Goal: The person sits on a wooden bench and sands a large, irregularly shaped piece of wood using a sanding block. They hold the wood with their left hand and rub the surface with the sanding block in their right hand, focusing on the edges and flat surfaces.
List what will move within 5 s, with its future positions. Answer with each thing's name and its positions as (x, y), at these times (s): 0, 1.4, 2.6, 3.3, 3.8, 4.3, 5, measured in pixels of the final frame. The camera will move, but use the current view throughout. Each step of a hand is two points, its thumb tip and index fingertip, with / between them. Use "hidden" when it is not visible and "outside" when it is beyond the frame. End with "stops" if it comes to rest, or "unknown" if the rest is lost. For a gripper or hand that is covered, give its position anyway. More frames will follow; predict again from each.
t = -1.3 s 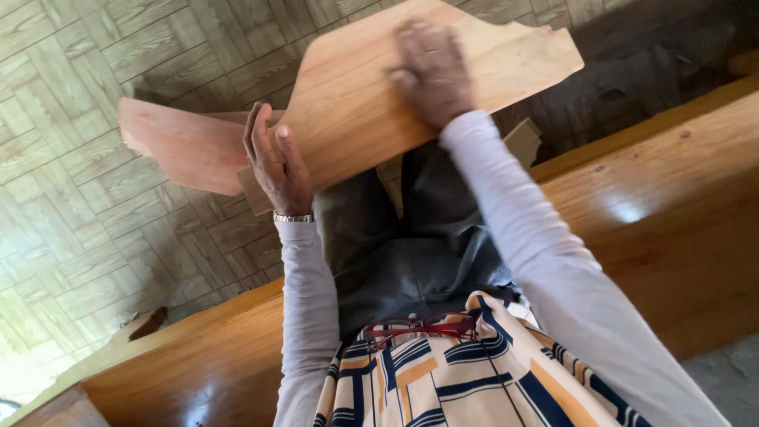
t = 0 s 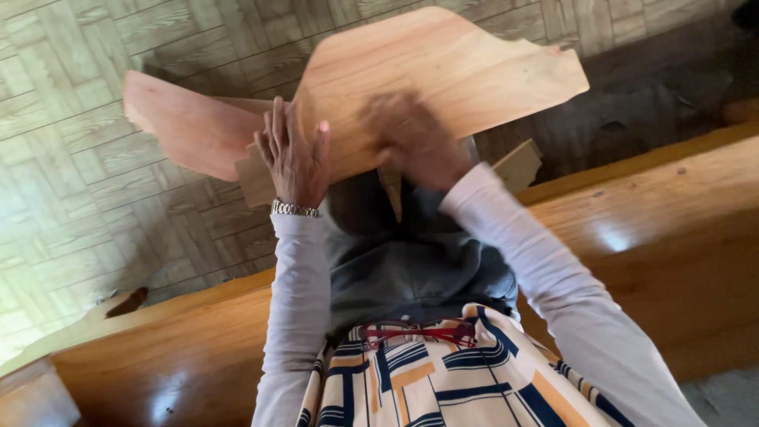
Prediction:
large pale shaped wooden board: (409, 93) (394, 99) (393, 100) (397, 101) (404, 95) (403, 100) (400, 95)
small sanding block: (389, 113) (561, 68) (451, 28) (471, 29) (381, 50) hidden hidden
left hand: (325, 126)/(296, 101) (293, 142)/(254, 124) (250, 159)/(254, 151) (251, 163)/(252, 155) (235, 163)/(251, 148) (241, 164)/(254, 153) (207, 171)/(250, 145)
right hand: (372, 157)/(367, 121) (527, 75)/(550, 44) (422, 41)/(435, 23) (436, 39)/(445, 22) (357, 86)/(363, 57) (352, 102)/(337, 66) (262, 174)/(244, 150)

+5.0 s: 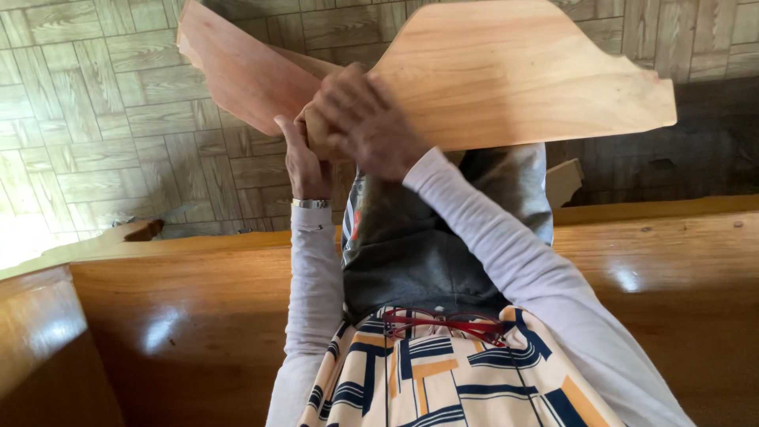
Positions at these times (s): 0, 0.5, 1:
small sanding block: hidden (580, 78) (367, 103)
left hand: (275, 118)/(320, 101) (298, 106)/(330, 98) (247, 110)/(327, 92)
right hand: (332, 133)/(320, 103) (559, 102)/(566, 67) (347, 158)/(342, 117)

